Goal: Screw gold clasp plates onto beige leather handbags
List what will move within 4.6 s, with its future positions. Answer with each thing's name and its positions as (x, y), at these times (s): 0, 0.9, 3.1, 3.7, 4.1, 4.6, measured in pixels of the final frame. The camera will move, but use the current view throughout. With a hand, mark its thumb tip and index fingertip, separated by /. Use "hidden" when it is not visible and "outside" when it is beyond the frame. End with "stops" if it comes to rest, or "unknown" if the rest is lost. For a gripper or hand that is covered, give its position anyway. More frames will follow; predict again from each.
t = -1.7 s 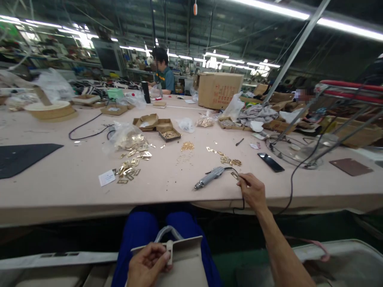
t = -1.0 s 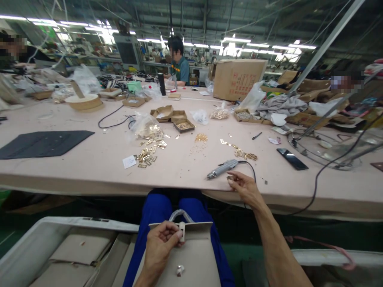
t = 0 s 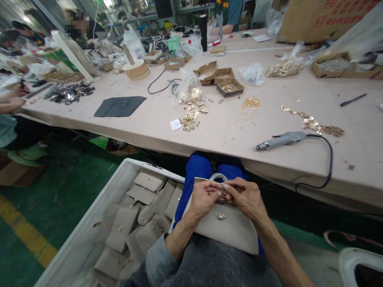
beige leather handbag: (223, 222) hidden hidden hidden (213, 198) (229, 225)

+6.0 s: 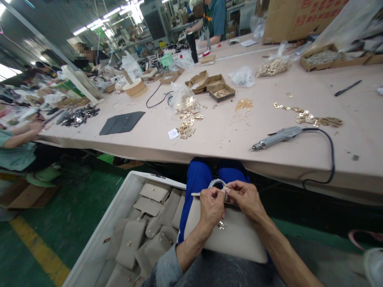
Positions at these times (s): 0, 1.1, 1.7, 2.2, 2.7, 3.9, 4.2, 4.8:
beige leather handbag: (230, 230) (231, 230) (193, 206) (192, 207) (192, 205) (221, 223) (220, 225) (218, 227)
gold clasp front plate: (225, 191) (224, 192) (217, 186) (217, 187) (217, 185) (217, 180) stops
gold clasp backing plate: hidden hidden hidden hidden (190, 129) (224, 177) (220, 181) (219, 182)
left hand: (225, 190)/(227, 201) (228, 192)/(226, 190) (221, 183)/(219, 188) (219, 186)/(215, 188) (215, 187)/(214, 187) (218, 181)/(223, 183) stops
right hand: (226, 189)/(226, 190) (223, 185)/(224, 188) (214, 174)/(218, 182) (191, 135)/(191, 134) (193, 131)/(189, 129) (222, 172)/(224, 171) (218, 175)/(220, 175) (216, 177)/(218, 176)

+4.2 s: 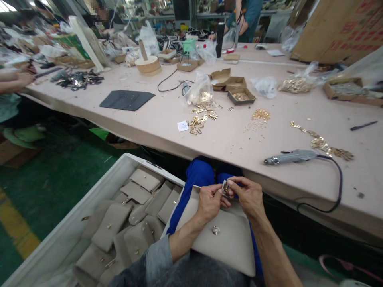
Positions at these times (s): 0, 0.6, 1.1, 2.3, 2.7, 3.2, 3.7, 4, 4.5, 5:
beige leather handbag: (220, 234) (218, 234) (219, 234) (226, 235) (226, 237) (227, 236) (227, 235) (227, 235) (224, 233) (224, 222)
left hand: (227, 188)/(232, 190) (225, 190)/(230, 192) (227, 190)/(230, 189) (227, 195)/(229, 187) (227, 196)/(227, 185) (225, 199)/(227, 186) (226, 197)/(229, 187) (228, 195)/(232, 188) (230, 193)/(232, 189) (230, 187)/(229, 191)
right hand: (228, 181)/(227, 181) (225, 183)/(225, 182) (226, 184)/(225, 182) (231, 187)/(224, 182) (233, 190)/(226, 184) (235, 193)/(230, 188) (236, 191)/(229, 187) (235, 190)/(229, 185) (234, 191)/(229, 185) (228, 186)/(223, 187)

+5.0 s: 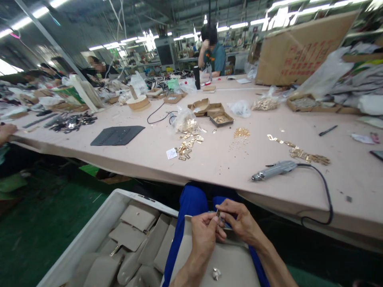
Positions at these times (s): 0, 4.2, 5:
beige leather handbag: (221, 259) (229, 227) (228, 228)
grey electric screwdriver: (275, 170) (280, 145) (283, 146)
right hand: (220, 213)/(216, 214) (283, 132)/(280, 139) (284, 134)/(284, 140)

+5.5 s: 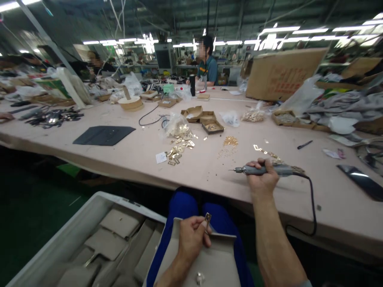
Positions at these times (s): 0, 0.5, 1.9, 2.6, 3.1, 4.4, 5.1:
beige leather handbag: (206, 263) (205, 286) (204, 286) outside outside stops
gold clasp backing plate: (208, 218) (206, 223) (205, 222) (205, 223) (204, 224) stops
grey electric screwdriver: (267, 170) (244, 208) (244, 211) (242, 210) (243, 211) (247, 215) (234, 216)
left hand: (210, 218)/(210, 224) (207, 222)/(208, 230) (207, 224)/(209, 230) (207, 223)/(208, 232) (206, 222)/(206, 232) (205, 223)/(206, 234) (205, 224)/(206, 236)
right hand: (266, 159)/(266, 163) (244, 199)/(246, 202) (244, 204)/(242, 202) (243, 200)/(242, 201) (243, 201)/(243, 203) (239, 204)/(240, 209) (213, 208)/(216, 213)

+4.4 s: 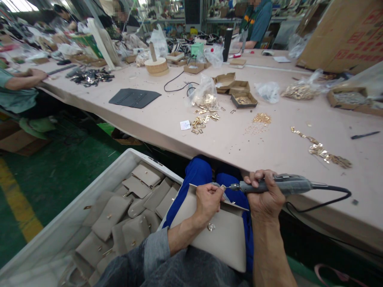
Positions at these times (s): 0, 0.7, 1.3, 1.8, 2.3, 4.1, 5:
beige leather handbag: (217, 230) (216, 230) (216, 231) (215, 231) (215, 232) hidden (227, 192)
gold clasp backing plate: (223, 188) (222, 187) (222, 189) (221, 190) (223, 190) hidden (223, 176)
grey electric screwdriver: (274, 185) (264, 180) (257, 177) (250, 174) (275, 177) (299, 136) (301, 137)
right hand: (268, 174)/(266, 179) (242, 171)/(243, 175) (233, 170)/(236, 173) (228, 170)/(232, 173) (253, 180)/(253, 175) (304, 123)/(300, 130) (306, 125)/(303, 131)

